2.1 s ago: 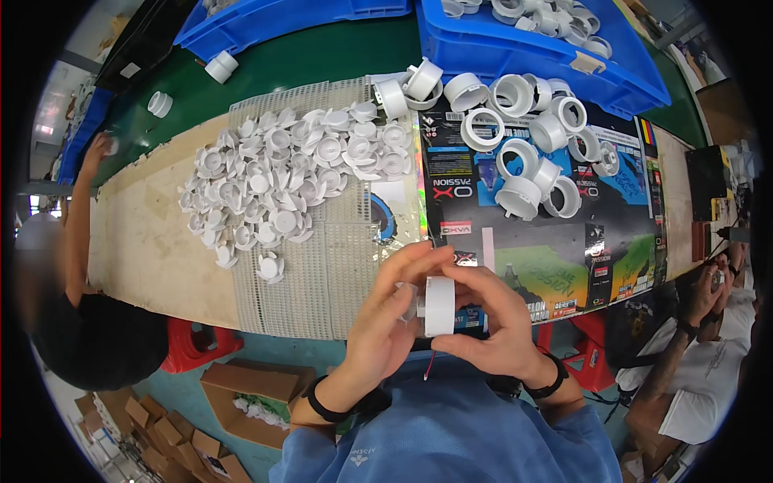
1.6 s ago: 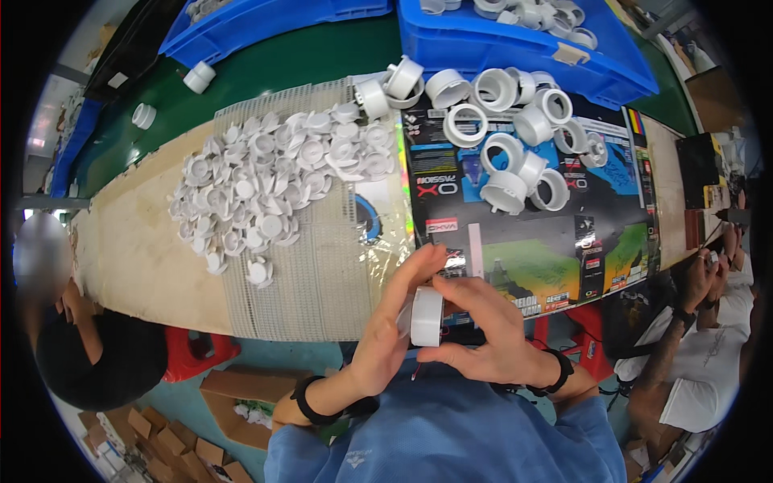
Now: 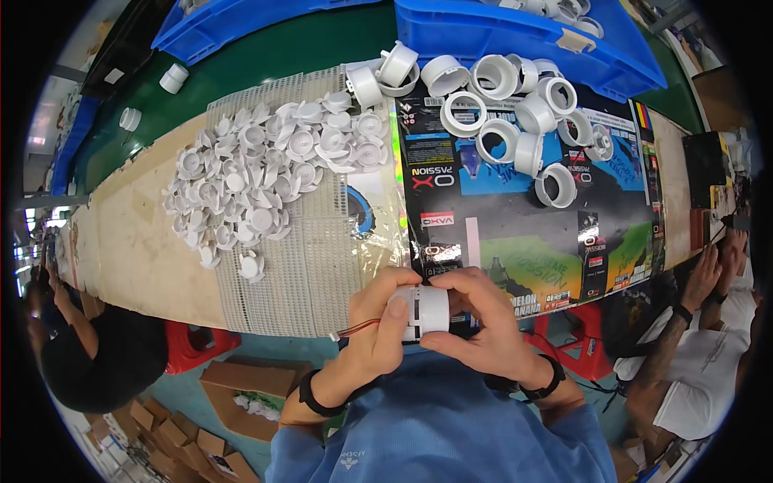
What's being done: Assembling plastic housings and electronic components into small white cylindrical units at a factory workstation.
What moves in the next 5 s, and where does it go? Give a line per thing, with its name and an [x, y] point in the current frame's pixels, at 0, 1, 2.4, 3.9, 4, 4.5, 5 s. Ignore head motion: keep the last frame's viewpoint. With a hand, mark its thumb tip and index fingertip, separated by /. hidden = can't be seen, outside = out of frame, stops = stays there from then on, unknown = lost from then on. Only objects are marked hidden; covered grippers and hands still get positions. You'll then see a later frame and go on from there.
white motor housing with red wire: [403, 313] [405, 290] [159, 103] stops
white plastic ring housing: [434, 310] [430, 271] [164, 91] stops
white motor housing with red wire: [600, 142] [600, 142] [479, 293] [419, 291] [426, 299] [440, 287] [426, 311]
small white fan impeller: [251, 266] [251, 266] [278, 291] hidden hidden [454, 295] hidden
white plastic ring housing: [556, 186] [556, 186] [556, 186] [556, 186] [557, 188] [470, 324] [454, 315]
left hand: [403, 299]/[415, 280] [376, 247]/[428, 259] [284, 285]/[280, 278] [430, 304]/[411, 267] [430, 316]/[428, 270] [428, 282]/[443, 257] [425, 292]/[436, 279]
right hand: [421, 343]/[436, 280] [429, 330]/[456, 258] [482, 311]/[495, 264] [547, 236]/[550, 212] [555, 221]/[563, 200] [450, 346]/[470, 297] [444, 336]/[459, 281]

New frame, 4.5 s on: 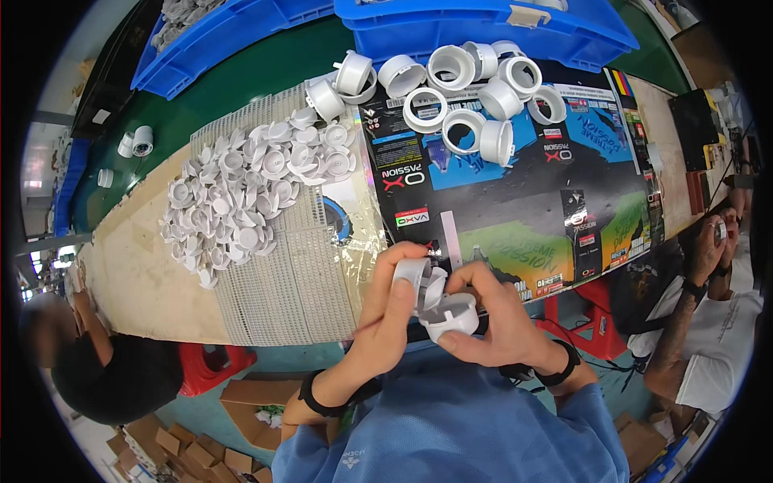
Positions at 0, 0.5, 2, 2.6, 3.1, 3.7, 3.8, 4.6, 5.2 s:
white motor housing with red wire: [412, 284] [402, 308] [405, 326] [409, 318] [397, 306] [244, 72] [148, 123] stops
white plastic ring housing: [452, 318] [433, 309] [431, 324] [425, 303] [418, 286] [246, 65] [151, 111] stops
white motor housing with red wire: hidden hidden hidden hidden hidden hidden [654, 156] [472, 287] [408, 302]
small white fan impeller: hidden hidden hidden hidden hidden hidden hidden [316, 164] [375, 302]
left hand: [403, 280]/[420, 254] [402, 290]/[416, 275] [403, 317]/[417, 284] [359, 287]/[402, 262] [347, 243]/[403, 263] [202, 63]/[260, 70] [251, 104]/[266, 100] [324, 176]/[306, 150] [363, 270]/[393, 232]
right hand: [436, 340]/[452, 290] [429, 331]/[440, 275] [431, 354]/[433, 296] [420, 334]/[436, 274] [413, 328]/[437, 267] [642, 144]/[661, 129] [647, 156]/[659, 143] [453, 327]/[463, 257] [406, 341]/[407, 265]

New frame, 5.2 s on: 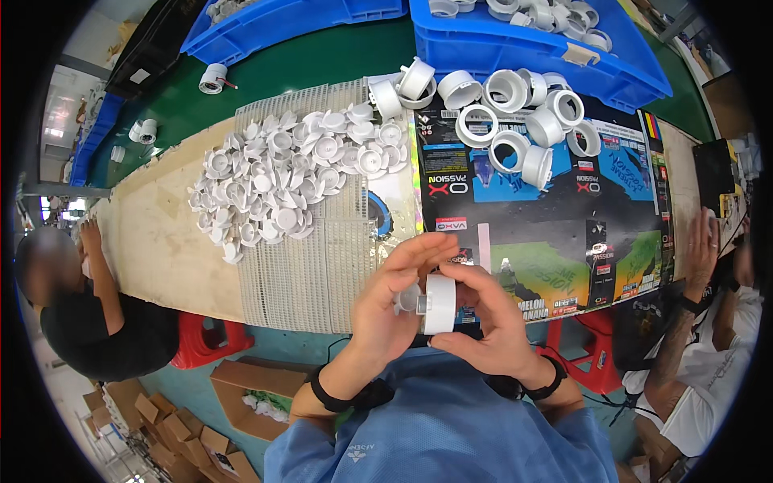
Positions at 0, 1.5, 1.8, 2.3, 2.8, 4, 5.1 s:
white motor housing with red wire: [440, 303] [453, 295] [433, 299] [441, 315] [442, 321] [422, 333] [286, 65]
small white fan impeller: [408, 299] [462, 310] [453, 303] hidden hidden hidden hidden
white plastic ring housing: [537, 165] [544, 249] [483, 302] [474, 313] [476, 322] [446, 317] [277, 59]
left hand: [403, 266]/[433, 235] [449, 293]/[469, 271] [430, 280]/[447, 270] [445, 309]/[451, 285] [443, 324]/[453, 288] [379, 313]/[438, 297] [372, 183]/[373, 140]
right hand: [431, 341]/[445, 267] [524, 284]/[542, 253] [461, 337]/[474, 294] [443, 335]/[467, 296] [434, 350]/[466, 304] [432, 342]/[460, 298] [643, 202]/[656, 185]

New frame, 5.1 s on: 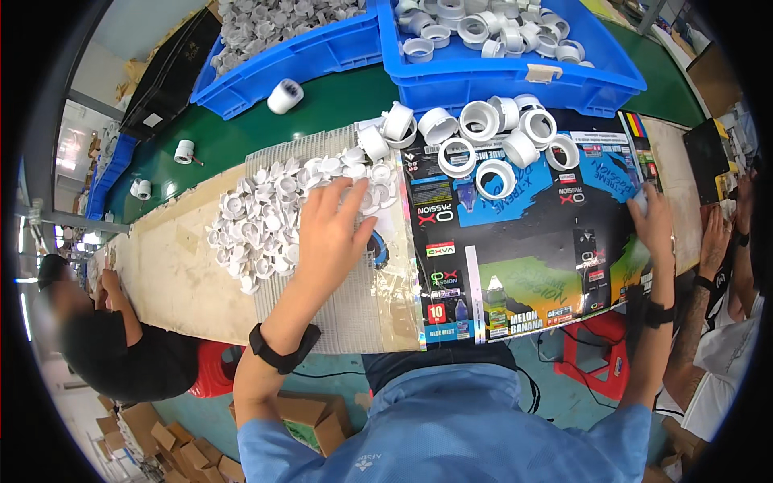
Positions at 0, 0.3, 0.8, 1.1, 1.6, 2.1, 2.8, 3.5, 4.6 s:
white motor housing with red wire: [641, 200] [582, 259] [459, 315] [435, 325] [428, 329] [409, 312] [422, 322] [427, 340] [407, 310]
small white fan impeller: hidden hidden [406, 325] [411, 328] [411, 328] [418, 334] [438, 325] hidden hidden
white plastic ring housing: [494, 179] [494, 179] [494, 179] [494, 179] [494, 179] [501, 186] [455, 323] [452, 336] [429, 293]
left hand: [364, 218]/[361, 181] [349, 209]/[355, 185] [389, 298]/[421, 307] [409, 308]/[433, 272] [416, 322]/[431, 271] [405, 311]/[417, 304] [421, 306]/[435, 294] [425, 328]/[441, 304] [388, 260]/[425, 272]
right hand: [633, 201]/[644, 182] [578, 260]/[574, 237] [456, 341]/[451, 285] [431, 360]/[440, 295] [431, 364]/[431, 296] [503, 212]/[508, 196] [446, 359]/[456, 301] [452, 358]/[457, 313] [449, 352]/[466, 272]

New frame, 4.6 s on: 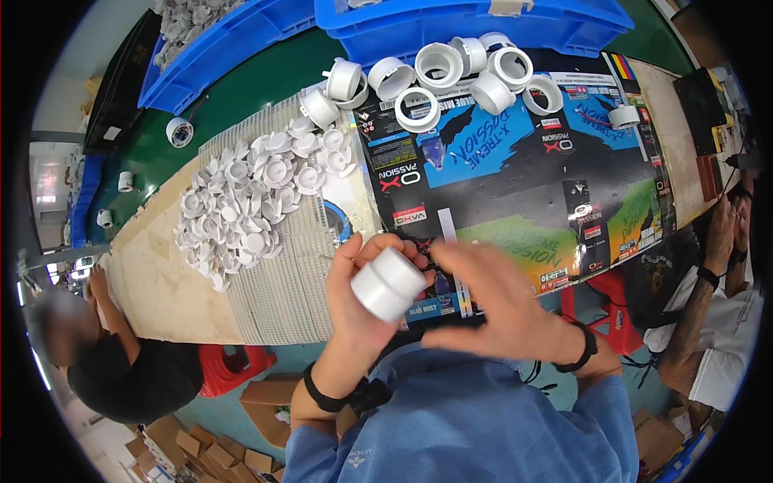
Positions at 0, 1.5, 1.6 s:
white motor housing with red wire: [378, 293] [254, 87] [254, 87]
white plastic ring housing: [400, 273] [268, 77] [268, 77]
white motor housing with red wire: [623, 117] [422, 307] [424, 311]
left hand: [352, 238]/[395, 247] [371, 283]/[384, 263] [369, 284]/[383, 261]
right hand: [431, 337]/[439, 247] [437, 339]/[438, 268] [436, 344]/[435, 275]

